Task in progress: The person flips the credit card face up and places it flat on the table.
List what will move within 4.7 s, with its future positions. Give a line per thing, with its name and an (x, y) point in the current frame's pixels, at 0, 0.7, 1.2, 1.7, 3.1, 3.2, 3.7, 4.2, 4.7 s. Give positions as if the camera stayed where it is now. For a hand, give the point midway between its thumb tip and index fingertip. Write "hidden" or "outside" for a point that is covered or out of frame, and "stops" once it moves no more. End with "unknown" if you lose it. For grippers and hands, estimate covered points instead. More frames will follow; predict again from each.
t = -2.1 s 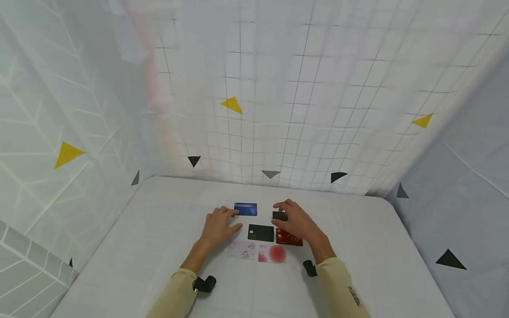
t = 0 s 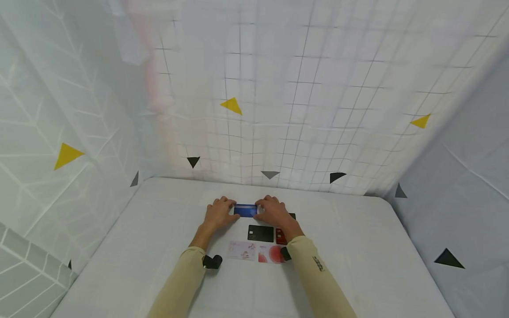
blue credit card: (246, 210) (245, 211) (246, 212) (250, 212) (264, 222) (264, 223) (266, 223) stops
left hand: (243, 210) (243, 211) (243, 211) (247, 211) (260, 221) (260, 222) (262, 224) (265, 225) (269, 228)
right hand: (260, 211) (260, 211) (260, 212) (264, 213) (280, 224) (280, 225) (281, 225) (278, 221) (271, 221)

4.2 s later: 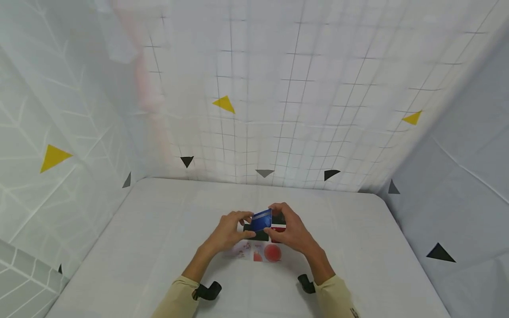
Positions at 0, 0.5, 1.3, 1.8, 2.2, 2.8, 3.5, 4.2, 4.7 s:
blue credit card: (262, 221) (262, 219) (259, 220) (264, 223) (268, 227) (267, 230) (266, 230) (264, 229) (262, 228)
right hand: (273, 220) (265, 220) (263, 220) (265, 225) (269, 230) (271, 232) (273, 232) stops

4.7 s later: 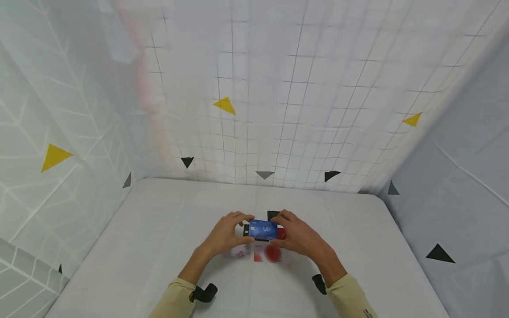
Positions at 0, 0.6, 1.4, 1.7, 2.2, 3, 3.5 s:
blue credit card: (263, 230) (249, 229) (229, 231) (226, 236) stops
left hand: (260, 230) (245, 230) (226, 232) (222, 236) (221, 238) (221, 237) (231, 234)
right hand: (276, 234) (262, 232) (241, 235) (238, 238) (237, 242) (237, 241) (249, 232)

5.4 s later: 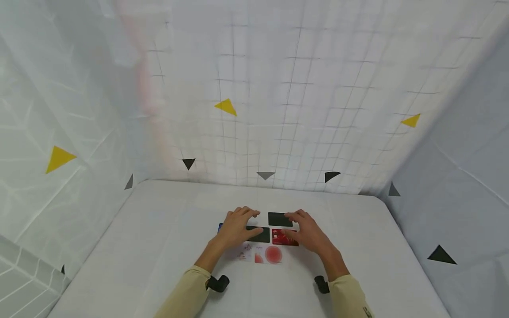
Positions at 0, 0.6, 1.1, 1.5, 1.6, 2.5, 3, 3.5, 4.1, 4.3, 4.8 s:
dark green VIP card: (279, 219) (279, 219) (279, 219) (280, 219) (280, 219) (279, 218) (273, 223) (268, 231) stops
left hand: (266, 221) (274, 218) (275, 219) (275, 218) (276, 218) (275, 218) (268, 223) (261, 231) (260, 234) (260, 236) (264, 237)
right hand: (289, 224) (296, 221) (295, 220) (294, 220) (295, 220) (294, 220) (288, 226) (283, 236) (282, 236) (282, 234) (278, 229)

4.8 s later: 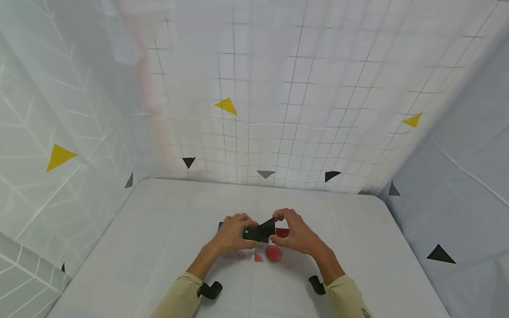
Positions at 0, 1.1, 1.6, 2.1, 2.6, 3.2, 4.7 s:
left hand: (264, 236) (268, 238) (267, 235) (266, 232) (265, 232) (264, 232) (257, 225)

